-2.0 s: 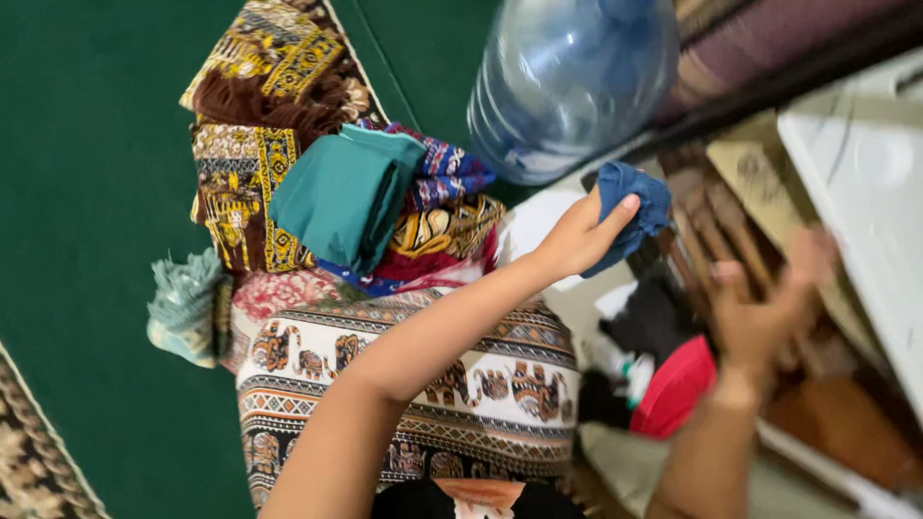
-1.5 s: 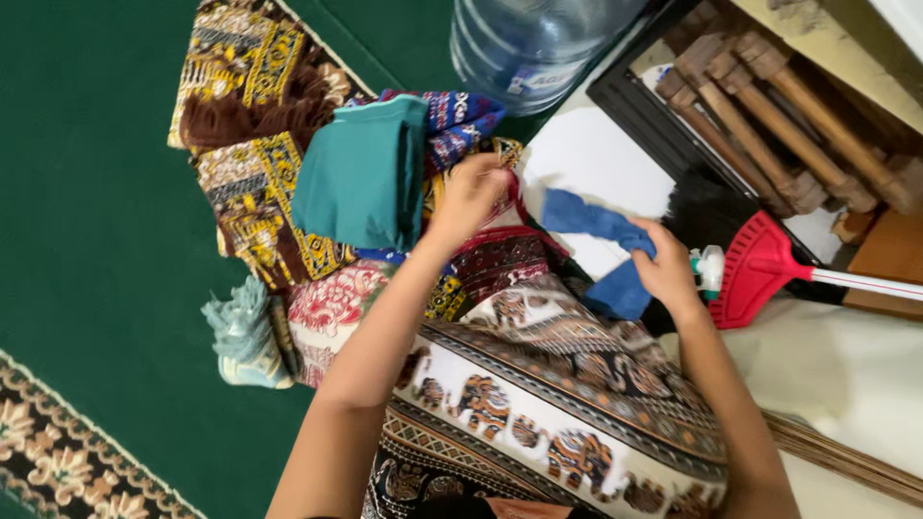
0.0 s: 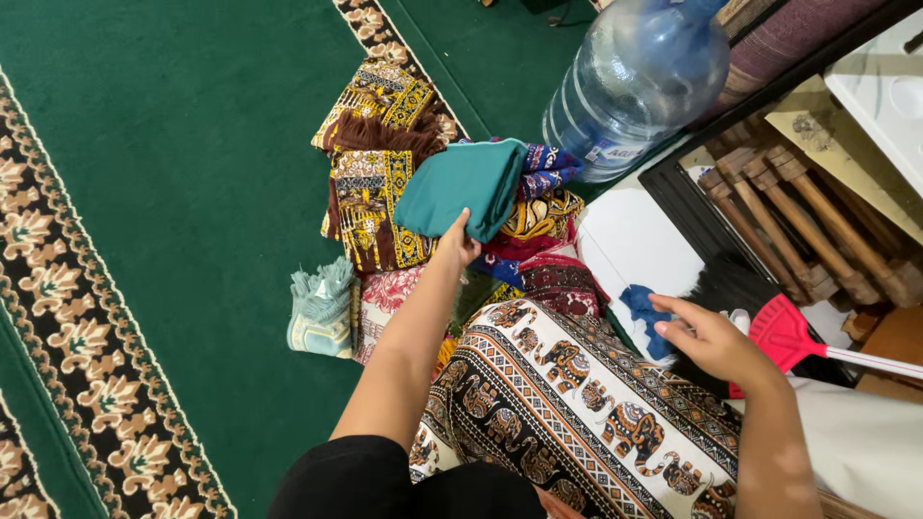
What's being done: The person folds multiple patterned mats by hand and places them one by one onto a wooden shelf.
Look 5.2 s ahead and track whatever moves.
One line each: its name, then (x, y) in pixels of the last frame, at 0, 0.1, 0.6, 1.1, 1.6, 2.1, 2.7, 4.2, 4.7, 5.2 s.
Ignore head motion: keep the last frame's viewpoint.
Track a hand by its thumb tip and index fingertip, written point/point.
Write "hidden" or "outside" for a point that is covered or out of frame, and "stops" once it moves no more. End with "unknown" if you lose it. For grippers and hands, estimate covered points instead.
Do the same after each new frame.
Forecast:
folded teal cloth: (461, 187) (461, 187) (487, 192) (566, 293) (571, 291) (596, 377) (565, 347) (599, 365) (733, 355) outside
left hand: (469, 201)/(473, 217) (472, 196)/(474, 211) (505, 205)/(497, 194) (579, 358)/(576, 352) (491, 288)/(467, 241) (515, 423)/(523, 399) (497, 351)/(500, 333) (559, 336)/(572, 298) (593, 320)/(587, 299) (641, 358)/(642, 346)
right hand: (659, 331)/(653, 302) (657, 329)/(651, 299) (657, 333)/(647, 302) (632, 281)/(630, 272) (645, 289)/(644, 272) (725, 508)/(704, 481) (613, 378)/(617, 361) (651, 376)/(627, 367) (797, 382)/(778, 365) outside

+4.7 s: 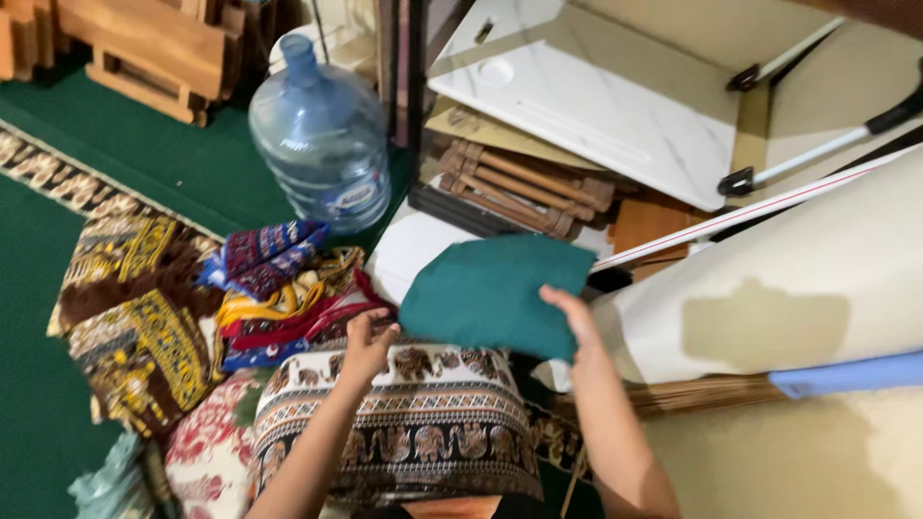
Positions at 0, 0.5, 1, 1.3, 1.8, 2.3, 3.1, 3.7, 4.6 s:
folded teal cloth: (498, 294) (606, 162) (535, 50) (499, 55) (519, 47) (520, 59) (507, 63) (496, 67) (496, 67)
blue and maroon patterned mat: (267, 259) (267, 259) (267, 259) (267, 259) (267, 259) (267, 259) (267, 259) (267, 259) (245, 246)
left hand: (396, 327)/(384, 313) (442, 337)/(441, 326) (374, 321)/(377, 312) (369, 316)/(371, 309) (383, 326)/(382, 317) (369, 318)/(368, 311) (221, 396)/(224, 390) (322, 278)/(288, 254) (303, 250)/(307, 239)
right hand: (545, 289)/(537, 282) (661, 170)/(650, 155) (533, 59)/(525, 52) (487, 85)/(493, 82) (500, 101)/(504, 68) (509, 95)/(520, 60) (344, 319)/(336, 293) (391, 308)/(386, 303) (389, 297)/(383, 296)

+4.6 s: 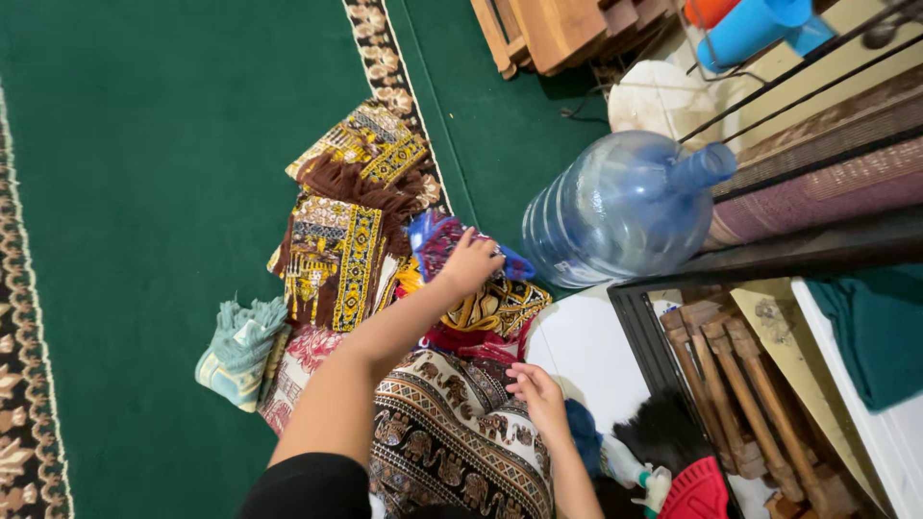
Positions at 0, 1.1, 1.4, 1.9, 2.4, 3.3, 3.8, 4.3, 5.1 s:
blue and maroon patterned mat: (459, 248) (431, 401) (430, 397) (445, 404) (481, 444) outside outside outside outside
left hand: (487, 269)/(498, 262) (373, 404)/(361, 395) (362, 411)/(349, 403) (395, 412)/(401, 394) (431, 421)/(445, 403) (632, 452)/(655, 452) (758, 500)/(770, 492) (758, 483)/(768, 477) (690, 420)/(699, 416)
right hand: (521, 376)/(514, 366) (498, 387)/(496, 374) (485, 387)/(484, 380) (494, 408)/(504, 383) (527, 473)/(509, 447) outside outside outside outside

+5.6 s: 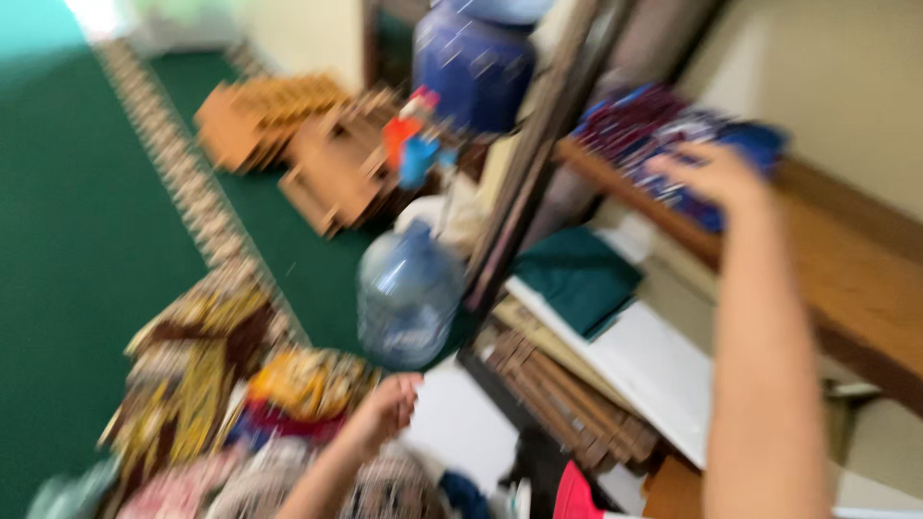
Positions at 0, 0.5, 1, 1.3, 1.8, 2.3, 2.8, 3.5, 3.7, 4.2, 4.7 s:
brown and yellow patterned mat: (173, 404) (173, 404) (173, 404) (161, 388) (142, 398) (158, 502) (216, 503) (237, 515) outside (198, 516) (184, 498)
left hand: (406, 387)/(419, 380) (171, 488)/(187, 476) (194, 445)/(209, 438) (205, 422)/(211, 438) (234, 405)/(233, 406) outside outside/(223, 493) outside/(219, 490) (247, 513)/(199, 487) (216, 508)/(173, 482) (215, 509)/(196, 479)
right hand: (654, 170)/(679, 149) (469, 252)/(469, 224) (350, 425)/(341, 409) (373, 433)/(366, 423) (319, 426)/(314, 419) (304, 481)/(310, 436) (334, 490)/(348, 487) (330, 507)/(356, 480) (327, 507)/(349, 475) (309, 485)/(318, 451) (300, 480)/(302, 457)

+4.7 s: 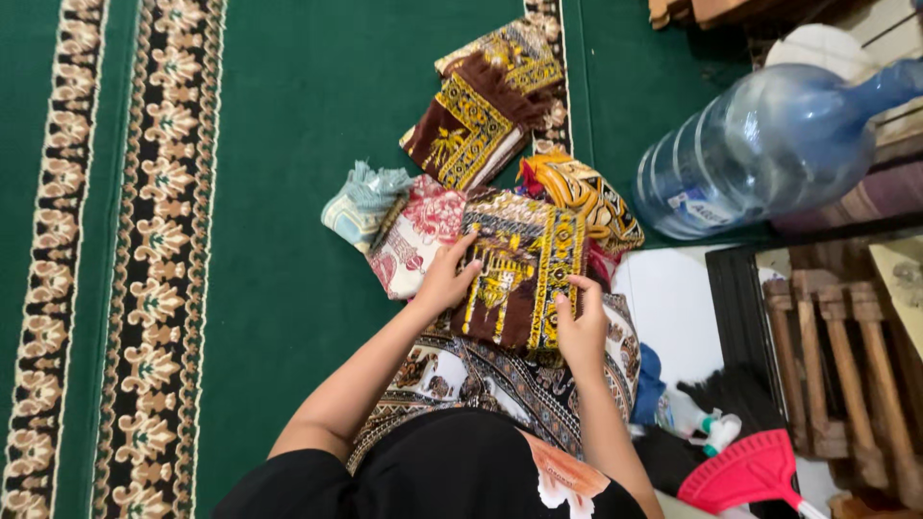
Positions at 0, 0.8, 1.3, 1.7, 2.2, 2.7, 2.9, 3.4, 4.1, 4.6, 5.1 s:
brown and yellow patterned mat: (519, 270) (505, 272) (510, 277) (572, 267) (876, 327) outside outside outside outside outside outside
left hand: (478, 266)/(472, 232) (476, 263)/(457, 253) (486, 277)/(484, 265) (541, 286)/(557, 243) (793, 316)/(843, 228) outside outside outside outside outside outside
right hand: (560, 297)/(572, 280) (540, 316)/(543, 308) (549, 319)/(559, 309) (607, 312)/(595, 300) (816, 389)/(857, 376) outside outside outside outside outside outside

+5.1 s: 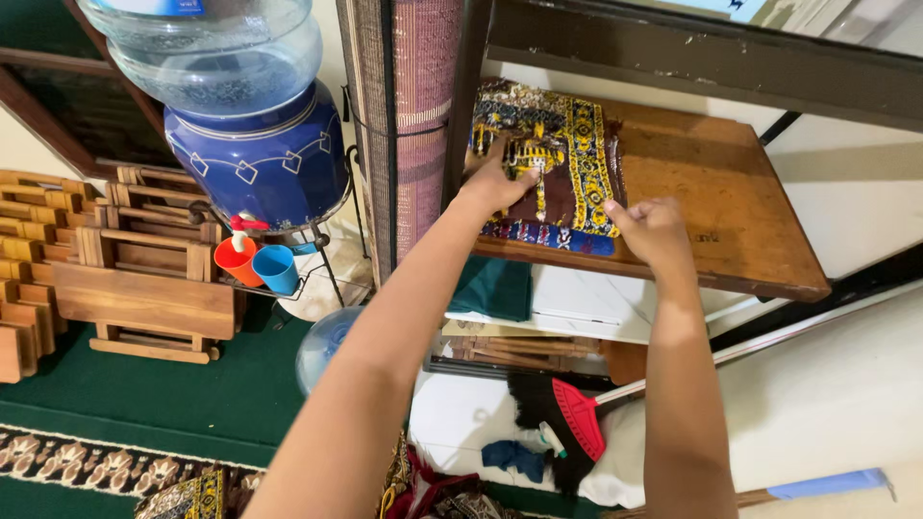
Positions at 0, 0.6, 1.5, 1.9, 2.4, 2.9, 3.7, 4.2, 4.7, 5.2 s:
brown and yellow patterned mat: (545, 159) (552, 159) (556, 176) (555, 179) (542, 167) (547, 169) hidden hidden hidden hidden
left hand: (530, 175)/(504, 136) (498, 219)/(514, 175) (508, 202)/(498, 167) (498, 210)/(494, 168) (492, 212)/(497, 183) (472, 278)/(483, 229) outside outside outside outside
right hand: (610, 207)/(632, 223) (631, 187)/(638, 204) (620, 228)/(632, 213) (616, 230)/(627, 214) (606, 209)/(615, 193) (632, 202)/(643, 185) outside outside outside outside

